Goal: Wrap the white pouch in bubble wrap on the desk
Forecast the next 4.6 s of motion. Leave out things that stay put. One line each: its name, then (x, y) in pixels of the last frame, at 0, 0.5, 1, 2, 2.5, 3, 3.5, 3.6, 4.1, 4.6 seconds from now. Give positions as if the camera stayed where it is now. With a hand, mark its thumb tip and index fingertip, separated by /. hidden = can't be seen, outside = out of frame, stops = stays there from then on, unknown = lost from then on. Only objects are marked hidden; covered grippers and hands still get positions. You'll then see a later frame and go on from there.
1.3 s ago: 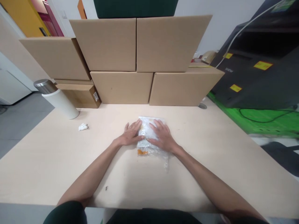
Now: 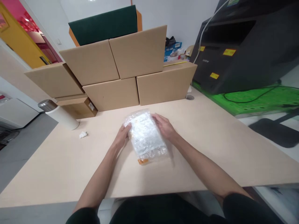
white pouch with yellow circles: (146, 135) (145, 137) (131, 143) (134, 138) (135, 139) (117, 140) (115, 141) (114, 141) (112, 139) (134, 132)
clear bubble wrap sheet: (146, 137) (144, 135) (143, 136) (151, 131) (146, 134) (147, 133) (144, 133) (144, 133) (145, 132) (144, 130)
left hand: (132, 123)/(133, 123) (131, 124)/(130, 118) (131, 127)/(136, 120) (114, 146)/(114, 143) (118, 145)/(119, 148) (107, 146)/(105, 151) (104, 147)/(102, 151) (104, 147)/(102, 150) (103, 145)/(100, 148) (129, 136)/(133, 139)
right hand: (154, 115)/(150, 116) (151, 118)/(142, 124) (143, 122)/(144, 127) (163, 119)/(167, 122) (166, 121)/(169, 124) (169, 123)/(170, 123) (154, 123)/(151, 119) (137, 133)/(133, 130) (111, 149)/(111, 145) (134, 132)/(130, 137)

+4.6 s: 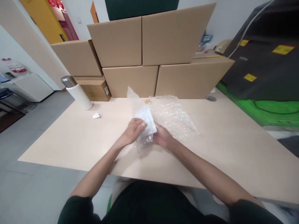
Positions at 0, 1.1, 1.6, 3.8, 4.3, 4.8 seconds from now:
white pouch with yellow circles: (147, 121) (167, 123) (172, 121) (158, 123) (159, 127) (160, 126)
clear bubble wrap sheet: (160, 120) (174, 116) (174, 114) (160, 127) (161, 129) (162, 129)
left hand: (144, 123)/(146, 127) (171, 125)/(171, 116) (184, 133)/(183, 124) unknown
right hand: (149, 120)/(143, 125) (172, 116)/(167, 118) (179, 112)/(183, 115) (162, 124)/(168, 110) (166, 140)/(167, 115) (178, 123)/(179, 119)

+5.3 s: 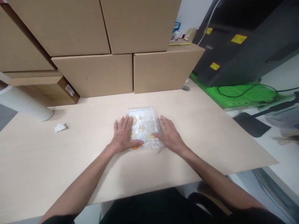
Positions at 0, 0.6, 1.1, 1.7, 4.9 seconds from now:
left hand: (142, 142)/(132, 117) (137, 145)/(132, 118) (138, 145)/(132, 118) (137, 142)/(131, 118) (146, 141)/(145, 124)
right hand: (152, 133)/(154, 121) (153, 148)/(149, 124) (143, 136)/(143, 113) (149, 143)/(145, 114) (157, 123)/(162, 109)

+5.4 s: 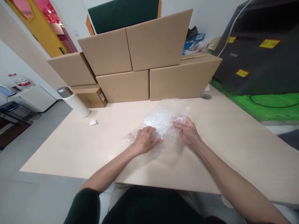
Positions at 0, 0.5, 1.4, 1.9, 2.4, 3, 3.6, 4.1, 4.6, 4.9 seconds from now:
white pouch with yellow circles: (156, 123) (155, 130) (150, 124) (150, 124) (150, 124) (150, 124) (156, 128) (152, 128) (133, 134) (130, 134)
clear bubble wrap sheet: (163, 129) (155, 125) (149, 127) (144, 119) (144, 121) (138, 122) (155, 113) (166, 118) (164, 123) (161, 123)
left hand: (159, 138)/(157, 131) (160, 151)/(163, 128) (128, 115)/(139, 120) (128, 103)/(135, 108) (131, 100)/(135, 105) (129, 96)/(133, 99) (159, 128)/(163, 128) (170, 138)/(161, 134) (122, 137)/(121, 136) (123, 134)/(119, 128)
right hand: (173, 123)/(177, 118) (170, 118)/(159, 114) unknown

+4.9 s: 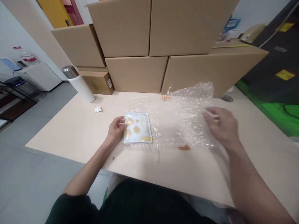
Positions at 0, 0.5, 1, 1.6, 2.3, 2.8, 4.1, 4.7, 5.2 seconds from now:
white pouch with yellow circles: (138, 128) (134, 133) (135, 134) (135, 135) (135, 135) (153, 132) (196, 128) (192, 167) (202, 138)
clear bubble wrap sheet: (172, 119) (179, 122) (178, 122) (178, 128) (170, 133) (169, 129) (180, 123) (165, 154) (165, 133)
left hand: (128, 125)/(124, 119) (126, 130)/(126, 123) (133, 138)/(131, 137) (129, 137)/(127, 140) (133, 130)/(136, 134) (160, 142)/(157, 138) (187, 145)/(187, 131) (142, 126)/(150, 119) unknown
right hand: (204, 114)/(202, 111) (149, 133)/(147, 131) (150, 129)/(151, 124) (153, 131)/(154, 126) (141, 131)/(135, 132) (161, 134)/(157, 130) (184, 123)/(183, 120) (182, 152)/(167, 144) (186, 122)/(180, 116)

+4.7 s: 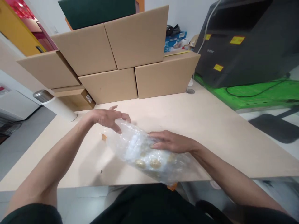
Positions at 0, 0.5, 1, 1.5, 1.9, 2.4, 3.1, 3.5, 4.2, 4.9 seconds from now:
white pouch with yellow circles: (147, 154) (142, 129) (144, 129) (146, 125) (147, 123) (146, 124) (147, 124) (145, 123) (145, 124) (140, 122)
clear bubble wrap sheet: (146, 152) (144, 134) (146, 132) (148, 129) (147, 126) (148, 127) (148, 127) (147, 126) (146, 127) (142, 123)
right hand: (154, 147)/(142, 143) (151, 120)/(149, 116) (152, 119)/(152, 117) (153, 116)/(155, 118) (150, 121)/(155, 109) (151, 131)/(156, 110) (150, 140)/(149, 116) (150, 132)/(150, 113) (157, 118)/(154, 114) (159, 111)/(155, 114)

